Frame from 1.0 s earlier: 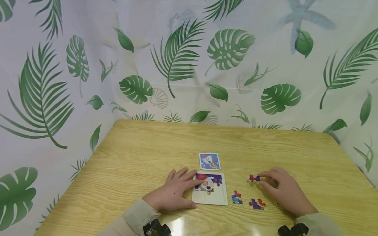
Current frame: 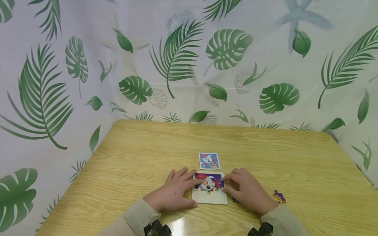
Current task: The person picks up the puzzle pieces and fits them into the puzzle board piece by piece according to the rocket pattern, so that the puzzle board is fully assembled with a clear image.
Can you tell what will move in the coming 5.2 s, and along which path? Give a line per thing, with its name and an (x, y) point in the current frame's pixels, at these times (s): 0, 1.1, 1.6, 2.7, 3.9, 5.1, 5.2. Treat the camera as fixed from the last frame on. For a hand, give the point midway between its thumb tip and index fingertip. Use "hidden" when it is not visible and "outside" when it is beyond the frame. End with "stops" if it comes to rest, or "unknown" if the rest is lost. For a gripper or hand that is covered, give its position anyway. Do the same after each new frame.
blue and red puzzle piece: (234, 200) hidden hidden hidden (236, 193) stops
left hand: (206, 185) (214, 189) (213, 188) (204, 182) stops
right hand: (225, 179) (223, 182) (223, 183) (227, 181) (238, 187) stops

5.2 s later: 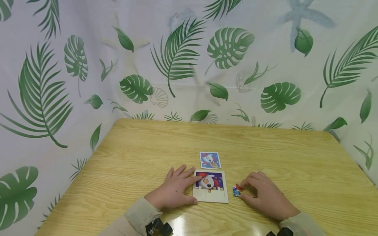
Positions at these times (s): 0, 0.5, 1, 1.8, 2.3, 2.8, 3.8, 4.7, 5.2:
blue and red puzzle piece: (237, 191) (228, 192) (213, 193) (200, 193) stops
right hand: (240, 186) (232, 187) (218, 188) (208, 188) (209, 190) (209, 189) (234, 180) (256, 192) (258, 193)

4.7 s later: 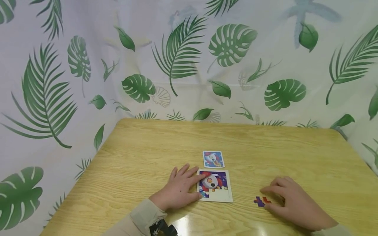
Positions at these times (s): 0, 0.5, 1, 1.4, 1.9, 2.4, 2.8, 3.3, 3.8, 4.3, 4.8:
purple and orange puzzle piece: (262, 201) (262, 200) (258, 197) (251, 195) (226, 192) (213, 194) stops
right hand: (260, 192) (262, 193) (259, 191) (252, 188) (230, 188) (221, 188) (221, 188) (220, 191) (220, 193) (221, 190) (228, 186)

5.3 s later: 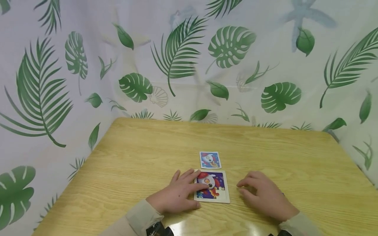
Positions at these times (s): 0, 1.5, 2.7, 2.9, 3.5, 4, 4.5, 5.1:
purple and yellow puzzle piece: (281, 196) (281, 196) (271, 193) (263, 193) (228, 192) (221, 192) stops
right hand: (239, 183) (279, 185) (269, 188) (262, 188) (232, 186) (225, 188) stops

